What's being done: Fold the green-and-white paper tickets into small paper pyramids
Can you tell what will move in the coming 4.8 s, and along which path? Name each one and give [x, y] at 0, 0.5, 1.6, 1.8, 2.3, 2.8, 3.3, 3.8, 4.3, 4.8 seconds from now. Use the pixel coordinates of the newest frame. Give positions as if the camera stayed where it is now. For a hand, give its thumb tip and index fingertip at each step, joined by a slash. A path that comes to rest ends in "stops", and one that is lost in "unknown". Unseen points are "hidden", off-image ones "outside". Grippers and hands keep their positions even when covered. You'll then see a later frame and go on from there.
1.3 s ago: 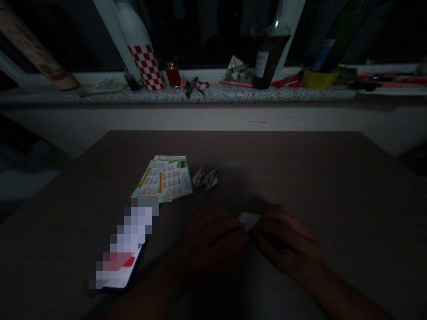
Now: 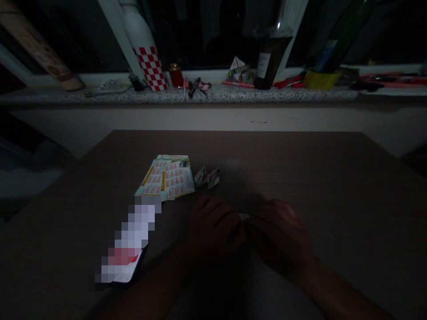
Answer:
green-and-white paper ticket: [244, 217] [241, 212] [251, 216] [254, 217] [244, 211] [246, 218] [243, 215] [247, 207] stops
left hand: [240, 222]/[239, 225] [225, 209]/[224, 213] [237, 222]/[241, 222] [239, 226]/[244, 224] [234, 213]/[235, 216] [243, 221]/[243, 218] [240, 215]/[244, 213] [239, 225]/[231, 197] [239, 223]/[241, 211] [243, 226]/[245, 217]
right hand: [251, 226]/[246, 227] [261, 223]/[254, 223] [253, 220]/[262, 194] [251, 220]/[259, 194] [251, 220]/[265, 185] [261, 209]/[273, 182] [250, 231]/[245, 217] [252, 229]/[252, 216] [250, 233]/[250, 216] [253, 224]/[254, 217]

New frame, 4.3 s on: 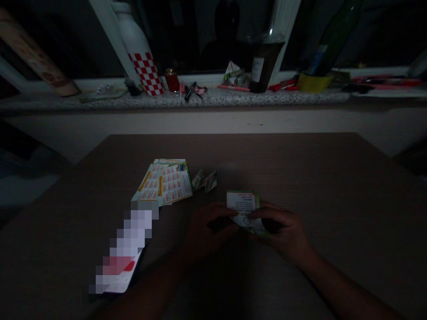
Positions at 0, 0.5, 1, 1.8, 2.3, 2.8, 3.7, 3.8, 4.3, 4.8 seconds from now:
green-and-white paper ticket: [244, 212] [244, 209] [245, 210] [244, 230] [244, 232] [243, 232] [244, 227] stops
left hand: [237, 227]/[238, 214] [240, 229]/[242, 221] [240, 229]/[244, 225] [240, 225]/[241, 221] [241, 225]/[242, 230] [242, 226]/[244, 230] [239, 220]/[239, 226] stops
right hand: [248, 236]/[248, 219] [250, 228]/[252, 221] [250, 225]/[252, 223] [242, 239]/[248, 242] [242, 240]/[252, 247] [242, 239]/[246, 242] [246, 229]/[248, 214] [246, 229]/[249, 213] [247, 227]/[249, 212] [246, 224]/[250, 210]

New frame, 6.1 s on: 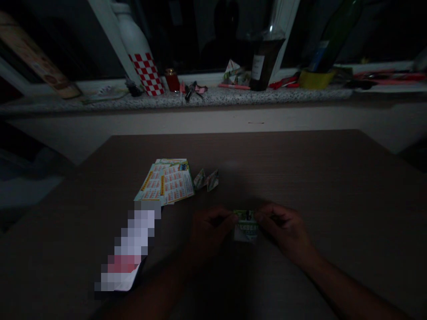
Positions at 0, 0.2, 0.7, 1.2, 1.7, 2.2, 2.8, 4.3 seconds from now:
green-and-white paper ticket: [246, 226] [244, 224] [242, 222] [241, 221] [240, 219] [239, 218] [238, 217] [250, 220]
left hand: [237, 217]/[237, 223] [235, 215]/[236, 220] [235, 213]/[233, 219] [234, 211]/[233, 218] [233, 211]/[231, 216] [231, 209]/[230, 215] [229, 207]/[229, 212] [246, 231]/[243, 235]
right hand: [256, 215]/[256, 223] [254, 217]/[253, 222] [251, 219]/[252, 228] [249, 220]/[249, 227] [249, 221]/[250, 232] [248, 222]/[248, 230] [246, 226]/[249, 238] [253, 221]/[257, 214]

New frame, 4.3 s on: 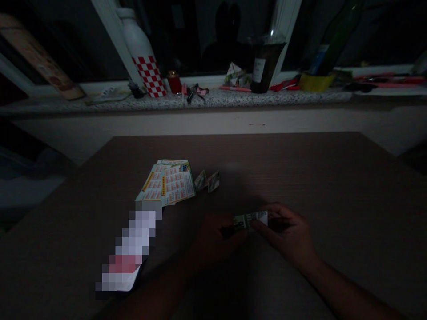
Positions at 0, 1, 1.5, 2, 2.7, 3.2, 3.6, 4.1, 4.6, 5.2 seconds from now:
green-and-white paper ticket: [250, 221] [245, 223] [243, 221] [243, 228] [244, 218] [250, 218] [247, 225] [246, 221] [243, 224] [242, 220]
left hand: [247, 232]/[244, 236] [245, 231]/[241, 236] [241, 230]/[244, 226] [239, 230]/[241, 231] [232, 220]/[231, 222] [232, 216]/[231, 205] [232, 214]/[235, 220] [229, 205]/[229, 214] [229, 209]/[229, 217] [233, 213]/[233, 203]
right hand: [254, 222]/[258, 216] [261, 217]/[255, 215] [253, 231]/[248, 230] [253, 237]/[247, 236] [263, 223]/[262, 220] [268, 217]/[268, 214] [261, 219]/[261, 216] [263, 217]/[264, 215] [261, 219]/[259, 215] [254, 221]/[250, 211]

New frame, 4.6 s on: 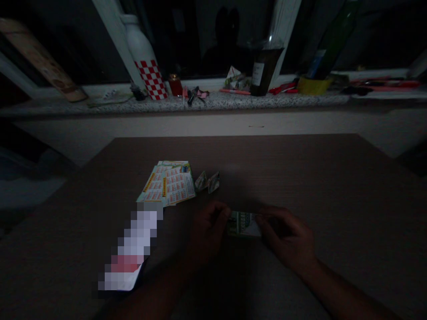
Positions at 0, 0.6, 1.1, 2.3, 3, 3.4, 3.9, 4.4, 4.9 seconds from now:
left hand: [229, 210]/[229, 217] [233, 213]/[233, 204] [237, 223]/[233, 196] [239, 244]/[245, 242] [241, 231]/[240, 232] [238, 223]/[237, 227] stops
right hand: [260, 219]/[259, 216] [253, 222]/[250, 212] [256, 217]/[257, 225] [255, 230]/[247, 221] [257, 232]/[246, 220] [261, 236]/[247, 221] [253, 230]/[246, 221] [256, 232]/[247, 220] [257, 232]/[246, 221]

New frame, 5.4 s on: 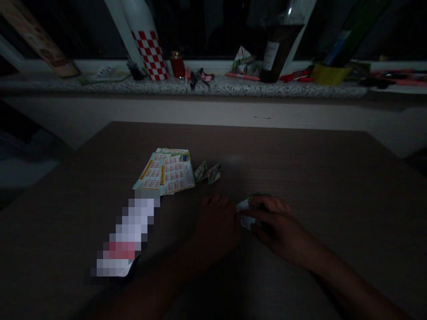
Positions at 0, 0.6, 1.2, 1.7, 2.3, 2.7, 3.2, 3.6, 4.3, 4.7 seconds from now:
green-and-white paper ticket: [245, 212] [244, 211] [244, 212] [243, 212] [241, 215] [242, 211] hidden hidden [253, 228] [268, 216]
left hand: [239, 215]/[235, 218] [245, 224]/[235, 216] [251, 226]/[234, 215] [239, 222]/[226, 218] [223, 216]/[219, 216] [237, 223]/[238, 219] [244, 229]/[246, 228] [244, 233]/[244, 237] [237, 228]/[236, 231] [237, 225]/[237, 224]
right hand: [257, 227]/[240, 214] [256, 229]/[239, 213] [256, 225]/[240, 214] [254, 227]/[239, 214] [257, 232]/[240, 215] [249, 228]/[244, 224] [255, 229]/[250, 228] [255, 238]/[247, 238] [272, 230]/[268, 230] [281, 207]/[280, 206]

